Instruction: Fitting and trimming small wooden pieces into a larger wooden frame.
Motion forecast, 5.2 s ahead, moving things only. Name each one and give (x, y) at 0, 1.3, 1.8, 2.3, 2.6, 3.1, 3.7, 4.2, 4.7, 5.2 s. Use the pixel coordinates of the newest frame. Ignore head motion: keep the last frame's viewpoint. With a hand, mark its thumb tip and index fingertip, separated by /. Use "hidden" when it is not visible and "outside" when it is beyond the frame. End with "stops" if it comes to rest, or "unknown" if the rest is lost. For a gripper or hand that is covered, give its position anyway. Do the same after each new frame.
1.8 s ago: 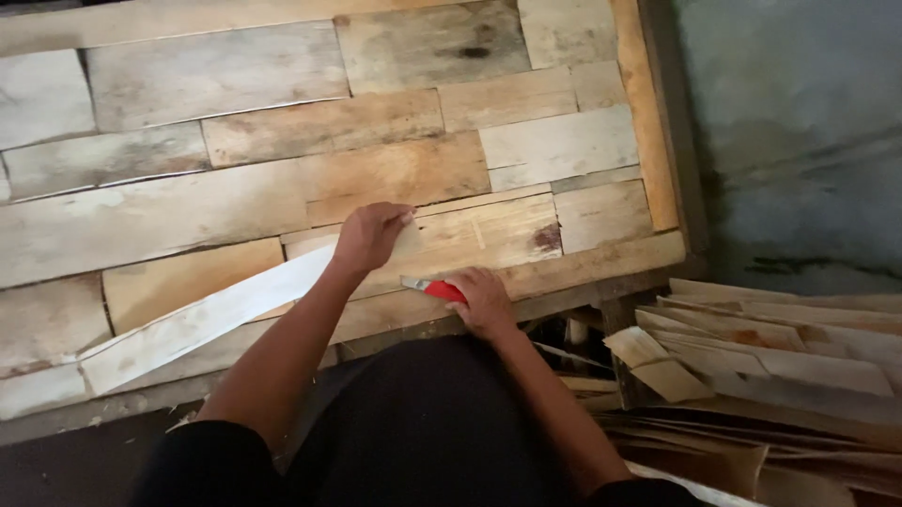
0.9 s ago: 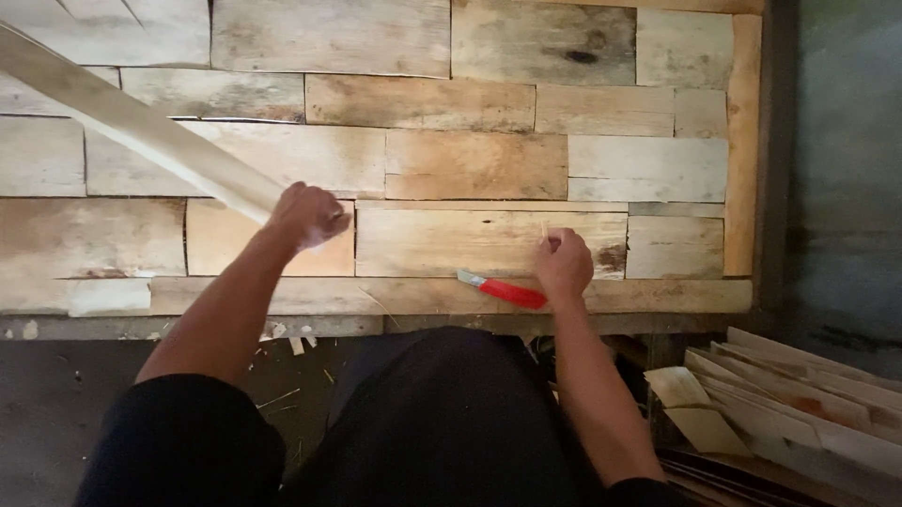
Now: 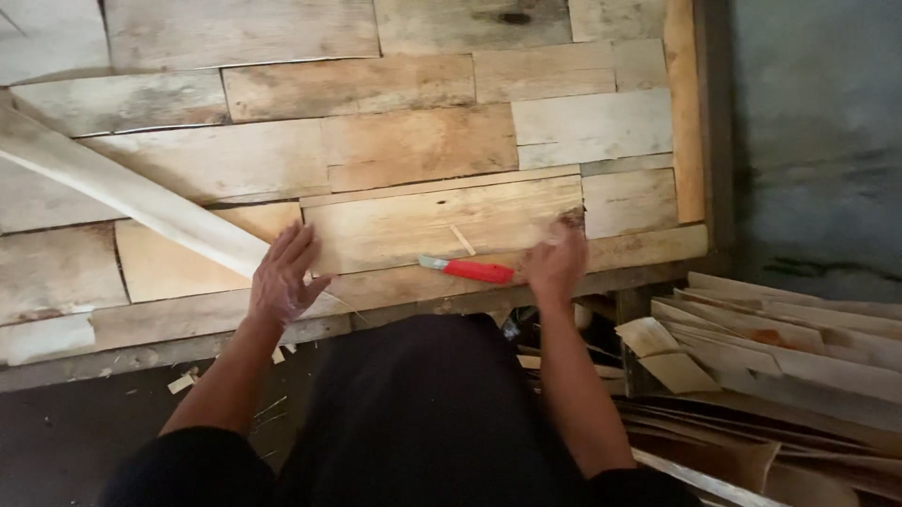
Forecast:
small thin wood sliver: (462, 239) (453, 233) (455, 236) (481, 234) (519, 239) (613, 245) (687, 232) (679, 230) (687, 233) (686, 233)
left hand: (334, 279)/(317, 238) (325, 266)/(310, 240) (329, 270)/(312, 241) (435, 269)/(425, 246) (522, 247)/(518, 241) (629, 247)/(626, 243) (649, 240)/(670, 215) (656, 237)/(672, 222) (639, 235)/(669, 226) (642, 237)/(675, 223)
right hand: (539, 243)/(552, 230) (456, 239)/(463, 235) (462, 240)/(460, 238) (482, 235)/(483, 230) (531, 237)/(531, 236) (635, 242)/(640, 231) (703, 227)/(714, 225) (700, 224)/(712, 221) (707, 228)/(719, 224) (707, 227)/(718, 225)

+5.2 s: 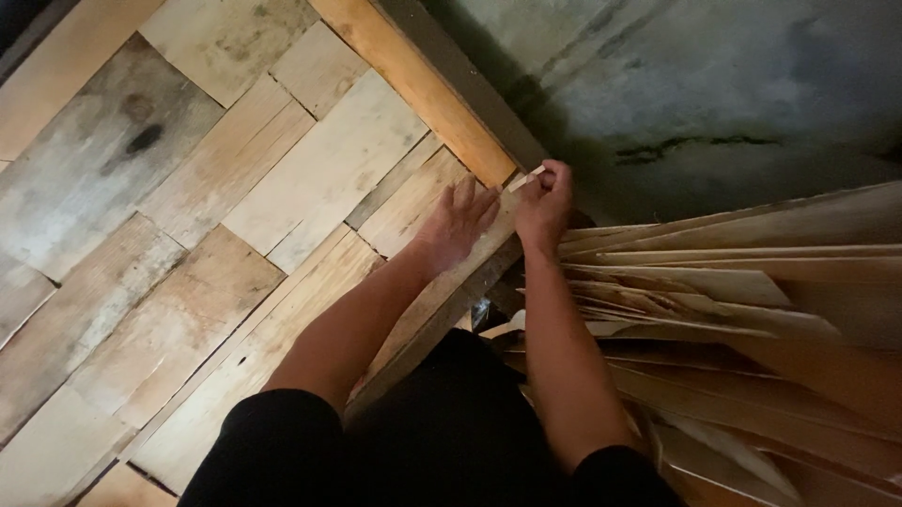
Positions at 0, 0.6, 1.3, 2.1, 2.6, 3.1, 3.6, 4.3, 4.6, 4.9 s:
left hand: (476, 236)/(499, 197) (481, 230)/(495, 195) (486, 232)/(492, 191) (486, 231)/(497, 187) (485, 230)/(498, 191) (483, 229)/(499, 190) (488, 215)/(501, 180) stops
right hand: (533, 175)/(544, 162) (528, 176)/(538, 163) (525, 176)/(533, 165) (524, 178)/(536, 169) (520, 178)/(524, 178) (522, 196)/(519, 163) (511, 198)/(515, 174) (519, 188)/(520, 165) (521, 188)/(519, 165) (520, 188)/(516, 173)

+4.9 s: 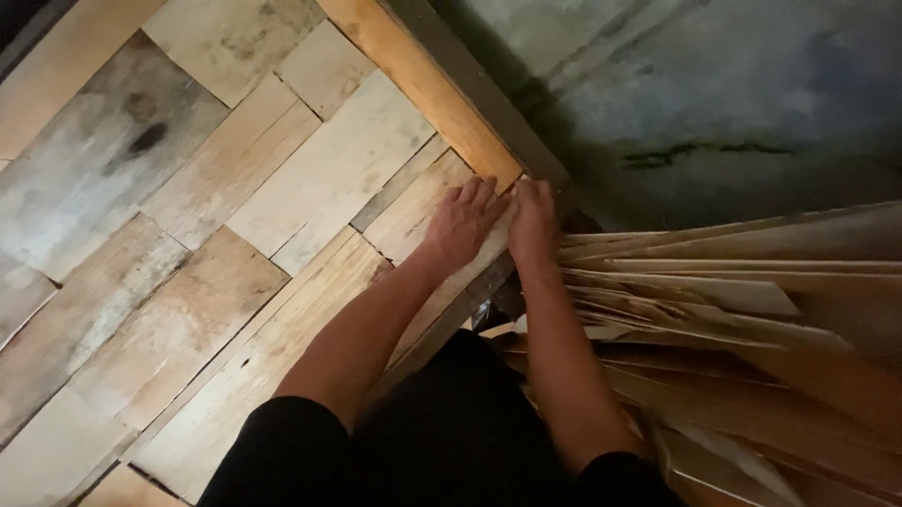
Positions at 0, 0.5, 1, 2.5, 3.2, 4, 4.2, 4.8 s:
small thin wood sliver: (519, 182) (521, 192) (501, 211) hidden (501, 209) (520, 186) stops
left hand: (485, 227)/(504, 192) (467, 233)/(490, 193) (436, 157)/(449, 127) (338, 6)/outside (468, 164)/(469, 140) (473, 212)/(489, 188) (474, 211)/(491, 187) (479, 211)/(498, 185)
right hand: (521, 199)/(517, 183) (513, 200)/(530, 185) (508, 200)/(520, 175) (490, 203)/(510, 172) (494, 223)/(507, 212) (517, 186)/(519, 189) (519, 190)/(523, 191) (519, 198)/(523, 194)

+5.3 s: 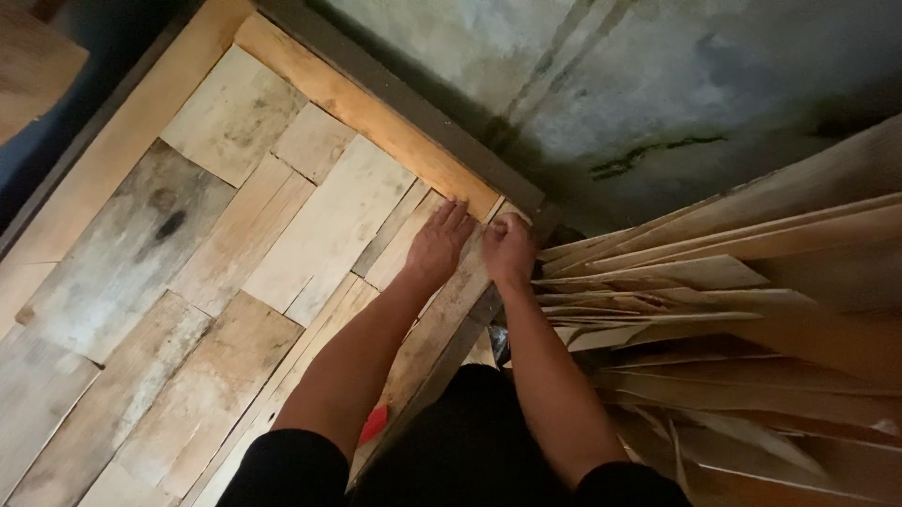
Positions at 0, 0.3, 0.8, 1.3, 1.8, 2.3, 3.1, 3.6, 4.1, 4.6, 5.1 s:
red utility knife: (372, 425) (372, 425) (372, 425) (372, 425) (372, 425) (372, 425) (363, 426) (360, 426) (483, 336) (507, 257) (512, 234)
left hand: (457, 241)/(471, 217) (456, 242)/(474, 216) (464, 241)/(475, 219) (458, 240)/(476, 220) (459, 240)/(471, 211) (461, 229)/(470, 210) (441, 220)/(464, 197) (442, 219)/(468, 199) (454, 219)/(483, 197) (471, 213)/(490, 209) (463, 213)/(494, 208)
right hand: (486, 227)/(495, 222) (487, 229)/(503, 197) (485, 226)/(500, 197) (483, 226)/(496, 203) (490, 231)/(504, 206) (453, 297)/(451, 289) (366, 428)/(359, 405) (367, 414)/(362, 405) (495, 358)/(497, 344) (526, 281)/(526, 266) (532, 255)/(530, 236)

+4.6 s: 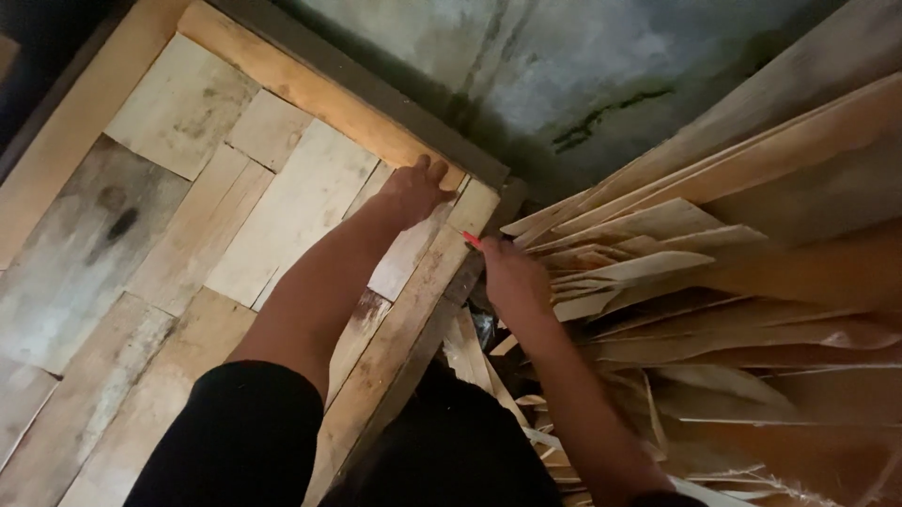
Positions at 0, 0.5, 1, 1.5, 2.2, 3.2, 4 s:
red utility knife: (474, 241) (477, 218) (476, 214) (477, 217) (432, 291) (441, 150) (437, 143)
left hand: (434, 201)/(455, 196) (427, 202)/(458, 195) (429, 198)/(458, 194) (436, 200)/(458, 199) (422, 208)/(451, 187) (397, 201)/(369, 151) (399, 198)/(371, 149)
right hand: (492, 261)/(491, 247) (496, 236)/(494, 218) (496, 231)/(494, 219) (494, 233)/(494, 213) (451, 300)/(441, 285) (465, 158)/(459, 150) (460, 151)/(460, 145)

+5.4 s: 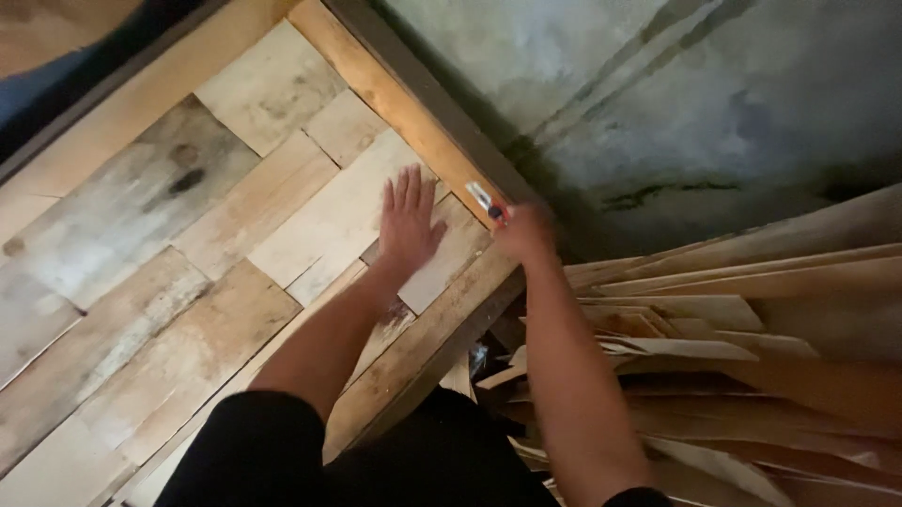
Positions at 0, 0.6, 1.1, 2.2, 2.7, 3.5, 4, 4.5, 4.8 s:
red utility knife: (492, 208) (485, 228) (422, 287) (387, 341) stops
left hand: (445, 223)/(431, 174) (412, 345)/(386, 303) (365, 342)/(354, 320) (324, 295)/(275, 261) (316, 294)/(262, 261) (315, 288)/(262, 255) (310, 282)/(258, 253) stops
right hand: (500, 222)/(505, 220) (485, 241)/(498, 241) (427, 308)/(437, 302) (374, 259)/(379, 238) (312, 161)/(316, 107) (240, 116)/(269, 48) (217, 110)/(234, 47) (194, 117)/(220, 53) (192, 117)/(219, 50)

